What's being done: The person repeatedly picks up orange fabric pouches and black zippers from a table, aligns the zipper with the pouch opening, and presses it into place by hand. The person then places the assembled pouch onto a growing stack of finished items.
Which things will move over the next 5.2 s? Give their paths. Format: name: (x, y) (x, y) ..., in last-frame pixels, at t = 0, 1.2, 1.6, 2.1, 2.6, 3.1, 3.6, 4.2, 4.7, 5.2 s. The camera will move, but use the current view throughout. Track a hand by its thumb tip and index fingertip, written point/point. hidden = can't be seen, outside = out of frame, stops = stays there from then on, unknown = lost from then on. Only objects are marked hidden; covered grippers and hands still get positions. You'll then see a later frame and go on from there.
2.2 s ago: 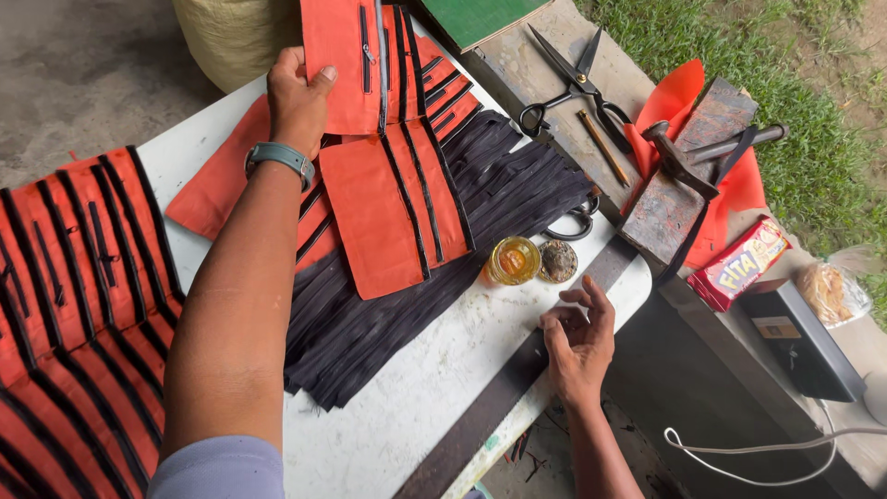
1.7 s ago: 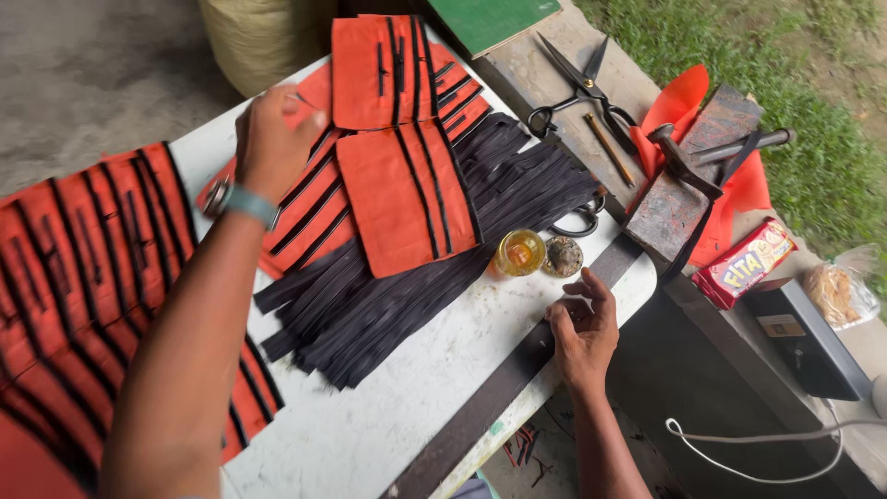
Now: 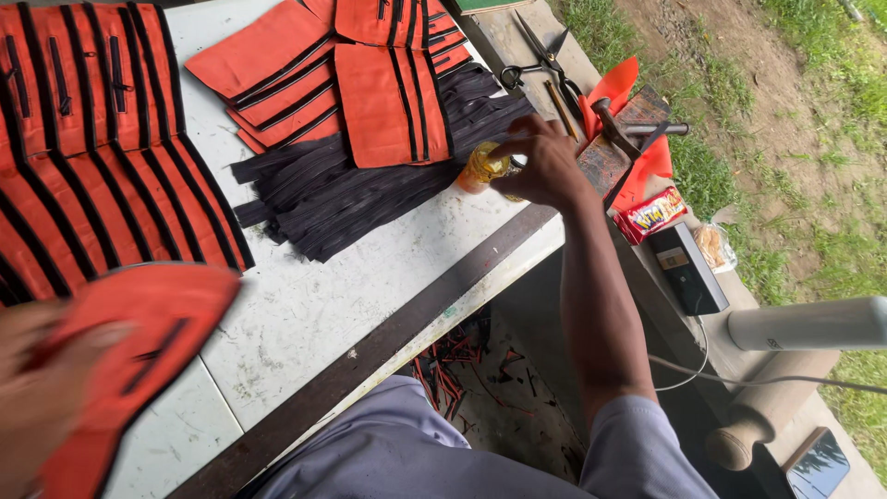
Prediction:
orange zippered pouch panel: hidden (369, 302) (366, 301) (366, 294) (372, 289) (369, 287) (368, 282) (370, 277) (369, 278) (368, 291)
right hand: (496, 189)/(491, 162) (478, 309)/(465, 243) (431, 360)/(410, 285) (450, 286)/(442, 253) (504, 197)/(486, 166) (498, 258)/(478, 206) (404, 411)/(360, 327) (354, 445)/(294, 400) (318, 431)/(288, 416) (507, 184)/(499, 164)

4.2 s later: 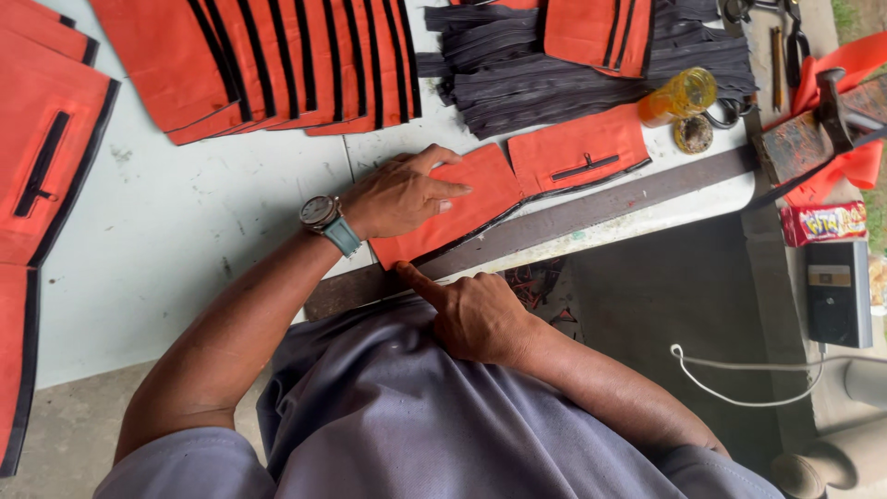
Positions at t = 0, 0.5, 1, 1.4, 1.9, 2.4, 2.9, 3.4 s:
orange zippered pouch panel: (514, 172) (513, 173) (500, 188) (497, 196) (494, 196) (490, 194) (487, 192) outside
left hand: (447, 210)/(466, 195) (447, 210)/(463, 195) (484, 197)/(505, 177) (484, 196)/(510, 174) (487, 195)/(511, 171) (539, 171)/(552, 151) (537, 171)/(544, 139) outside
right hand: (450, 317)/(411, 258) (430, 291)/(408, 267) (685, 130)/(688, 103) (664, 142)/(667, 115) (550, 224)/(528, 202) (658, 204)/(641, 163) (693, 193)/(701, 157) (658, 175)/(709, 150)

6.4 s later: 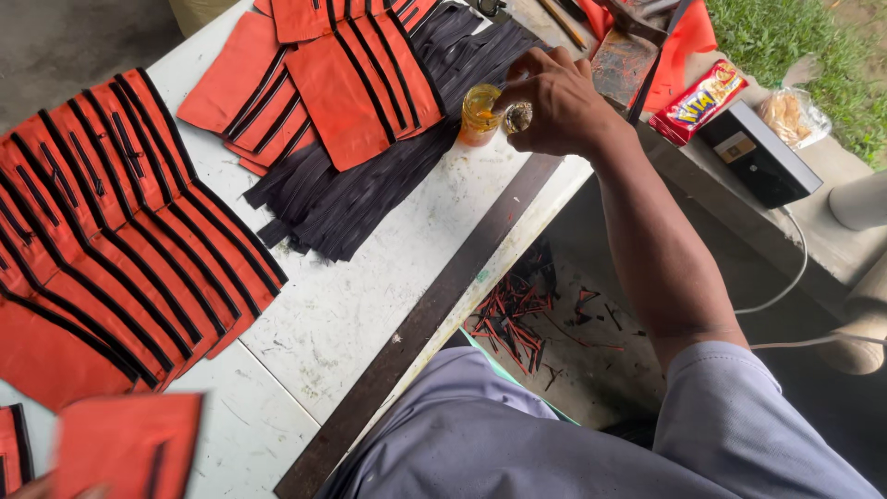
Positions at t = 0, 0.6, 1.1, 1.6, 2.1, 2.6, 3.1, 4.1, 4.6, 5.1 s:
orange zippered pouch panel: (125, 455) (381, 304) (395, 294) (394, 285) (394, 275) (393, 263) (392, 265) (394, 263) stops
left hand: (114, 466)/(74, 453) (407, 260)/(404, 225) (424, 269)/(443, 237) (400, 278)/(396, 245) (369, 313)/(369, 286) (369, 305)/(372, 280) (368, 303)/(369, 281) (344, 330)/(339, 303) (343, 318)/(350, 299) (345, 321)/(350, 299)
right hand: (517, 140)/(498, 113) (521, 234)/(497, 162) (516, 238)/(495, 177) (490, 304)/(453, 230) (455, 346)/(412, 289) (426, 395)/(366, 361) (434, 261)/(412, 227) (458, 364)/(410, 285) (417, 427)/(348, 390) (383, 400)/(336, 396)

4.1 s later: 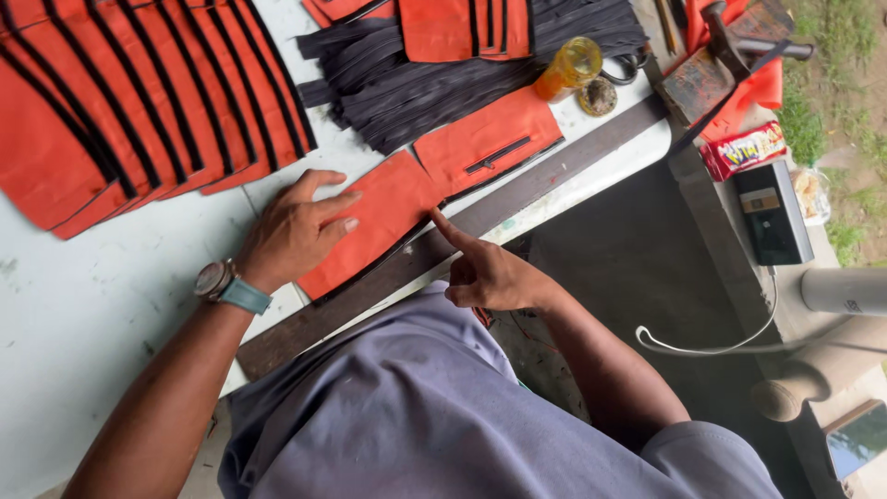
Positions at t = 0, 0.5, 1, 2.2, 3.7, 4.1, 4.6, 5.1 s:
left hand: (353, 224)/(356, 196) (352, 212)/(364, 198) (355, 216)/(365, 198) (403, 208)/(428, 174) (387, 187)/(460, 161) (388, 192)/(460, 162) (390, 187)/(454, 162) (391, 191)/(431, 170)
right hand: (458, 296)/(437, 205) (397, 341)/(342, 282) (372, 304)/(325, 284) (477, 227)/(443, 204) (598, 104)/(595, 83) (599, 102)/(596, 69) (576, 192)/(584, 135) (478, 236)/(442, 189)

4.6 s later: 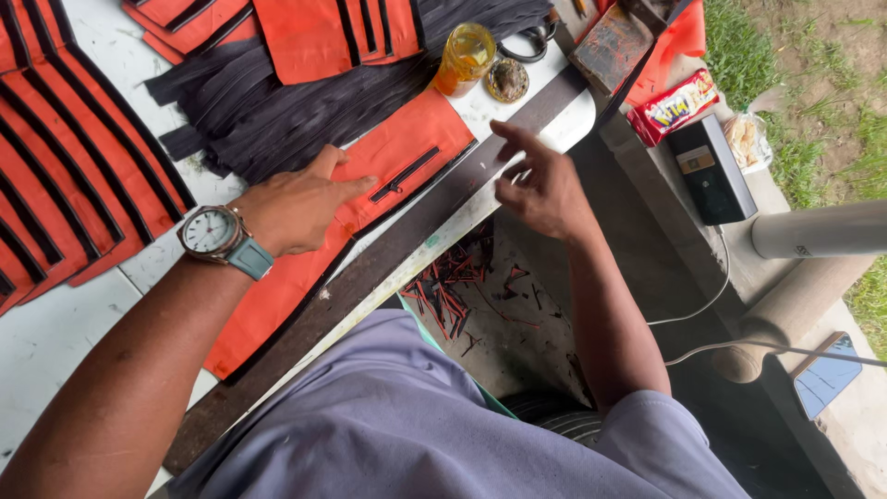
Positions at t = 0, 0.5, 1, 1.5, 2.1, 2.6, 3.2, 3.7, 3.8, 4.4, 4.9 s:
orange zippered pouch panel: (340, 222) (339, 220) (327, 210) (329, 210) (204, 175) (225, 16) outside stops
left hand: (300, 224)/(368, 181) (304, 227)/(345, 193) (274, 261)/(264, 218) (281, 261)/(260, 240) (151, 153)/(137, 106) unknown
right hand: (501, 190)/(497, 128) (403, 260)/(352, 220) (301, 358)/(237, 354) (292, 364)/(223, 371) (460, 192)/(477, 134) (442, 193)/(461, 141) (440, 198)/(444, 154) (432, 194)/(438, 151) (431, 194)/(436, 150) (431, 189)/(431, 148) (513, 103)/(521, 41)

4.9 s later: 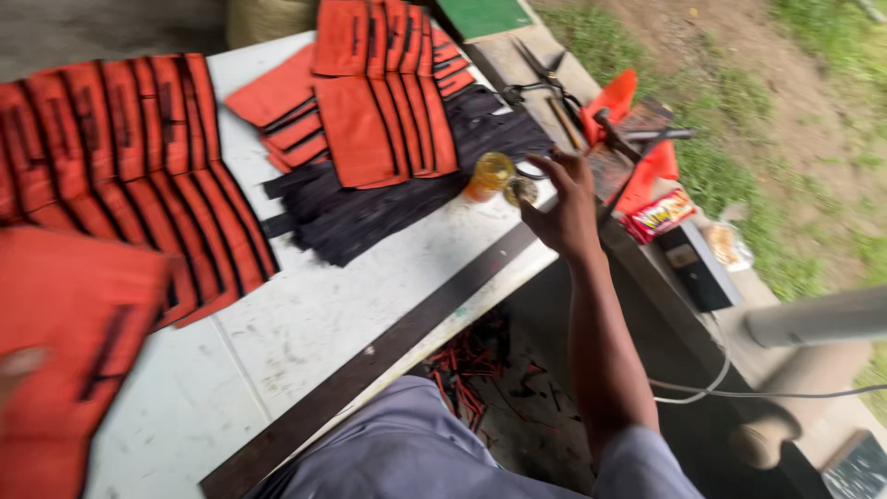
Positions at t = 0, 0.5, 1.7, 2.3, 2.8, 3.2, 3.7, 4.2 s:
orange zippered pouch panel: (62, 374) (363, 305) (388, 307) (386, 293) (382, 284) stops
left hand: (107, 347)/(62, 345) (413, 268)/(405, 239) (430, 274)/(439, 269) (391, 282)/(393, 264) (361, 320)/(365, 296) (355, 312)/(366, 296) (359, 305)/(370, 292) (354, 309)/(363, 296)
right hand: (526, 207)/(532, 165) (507, 204)/(494, 179) (511, 289)/(505, 238) (465, 349)/(449, 273) (428, 368)/(410, 296) (402, 421)/(362, 352) (353, 420)/(305, 391) (487, 212)/(484, 189)

